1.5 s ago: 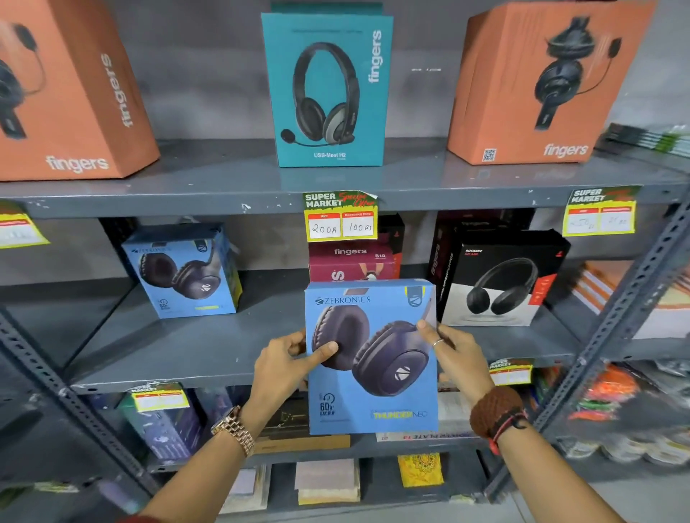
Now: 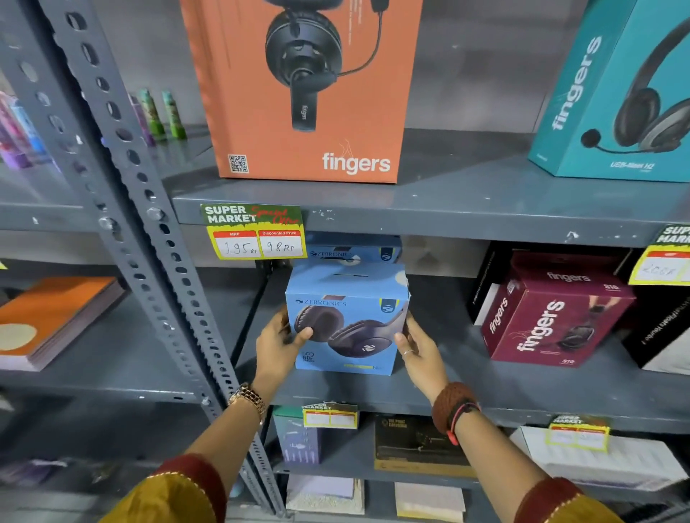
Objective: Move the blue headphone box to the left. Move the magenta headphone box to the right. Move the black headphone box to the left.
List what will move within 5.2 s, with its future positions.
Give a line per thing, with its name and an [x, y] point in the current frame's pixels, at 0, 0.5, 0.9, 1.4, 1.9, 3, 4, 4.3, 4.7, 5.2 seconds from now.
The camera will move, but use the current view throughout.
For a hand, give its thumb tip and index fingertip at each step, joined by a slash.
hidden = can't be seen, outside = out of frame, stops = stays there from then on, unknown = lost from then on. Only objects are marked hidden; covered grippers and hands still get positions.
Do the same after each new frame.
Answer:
blue Zebronics headphone box: [347, 321] [331, 323] stops
magenta Fingers headphone box: [553, 313] [553, 313] [553, 313] [559, 324] [560, 372] [474, 335] [452, 335] stops
black and white headphone box: [664, 329] [664, 329] [664, 329] [664, 329] [664, 329] [664, 329] [664, 329] [679, 327] outside outside
left hand: [309, 335]/[295, 315] [377, 392]/[373, 380] [526, 345]/[502, 333] [543, 302]/[515, 301] [507, 336]/[506, 322] [473, 349]/[457, 326] outside outside/[689, 307] outside/[679, 314] outside
right hand: [398, 337]/[404, 312] [530, 369]/[528, 344] [643, 332]/[639, 317] [640, 303]/[612, 302] [687, 328]/[631, 326] [576, 311]/[531, 313] outside outside outside outside

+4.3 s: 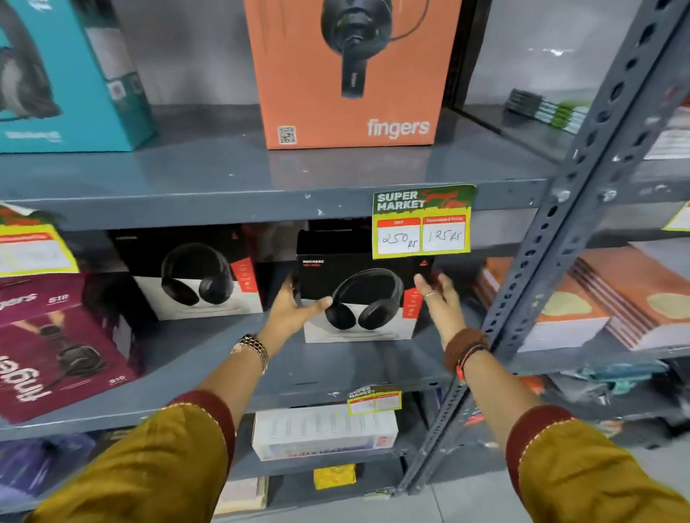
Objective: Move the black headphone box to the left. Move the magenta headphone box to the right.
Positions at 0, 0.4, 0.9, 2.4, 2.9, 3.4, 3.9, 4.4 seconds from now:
magenta Fingers headphone box: [59, 345] [59, 345] [59, 345] [59, 345] [59, 345] [47, 343] [4, 390] [170, 429]
black and white headphone box: [362, 293] [364, 301] [364, 378] [183, 316] [167, 319] stops
left hand: [334, 303]/[309, 278] [322, 313]/[310, 285] [306, 376]/[297, 358] [144, 341]/[116, 307] [19, 423]/[19, 403] outside outside outside/[62, 412]
right hand: [416, 280]/[432, 273] [403, 285]/[412, 276] [418, 337]/[414, 339] [242, 313]/[258, 276] [169, 380]/[180, 375] [22, 320]/[78, 295] [31, 353]/[49, 313] [227, 394]/[236, 356]

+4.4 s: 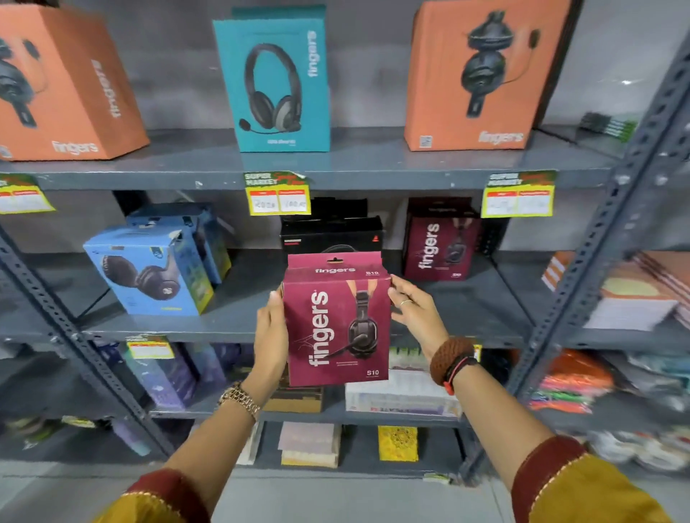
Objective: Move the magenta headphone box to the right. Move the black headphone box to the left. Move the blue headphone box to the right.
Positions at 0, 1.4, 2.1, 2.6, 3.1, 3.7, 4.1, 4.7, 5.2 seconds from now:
magenta Fingers headphone box: [336, 322] [450, 275] [458, 274] stops
black and white headphone box: [332, 239] [332, 239] [332, 239] [332, 239] [324, 263] [310, 268] stops
left hand: [276, 287]/[293, 293] [427, 243]/[423, 248] [342, 287]/[336, 286] [263, 259]/[264, 264] [269, 243]/[284, 245] [255, 244]/[267, 245] [247, 251]/[257, 257] [62, 266]/[84, 284] [53, 236]/[85, 249]
right hand: [389, 290]/[386, 275] [512, 250]/[502, 251] [486, 283]/[473, 278] [403, 245]/[399, 249] [376, 238]/[380, 250] [364, 245]/[367, 255] [363, 260]/[366, 270] [233, 268]/[233, 278] [170, 247]/[188, 253]

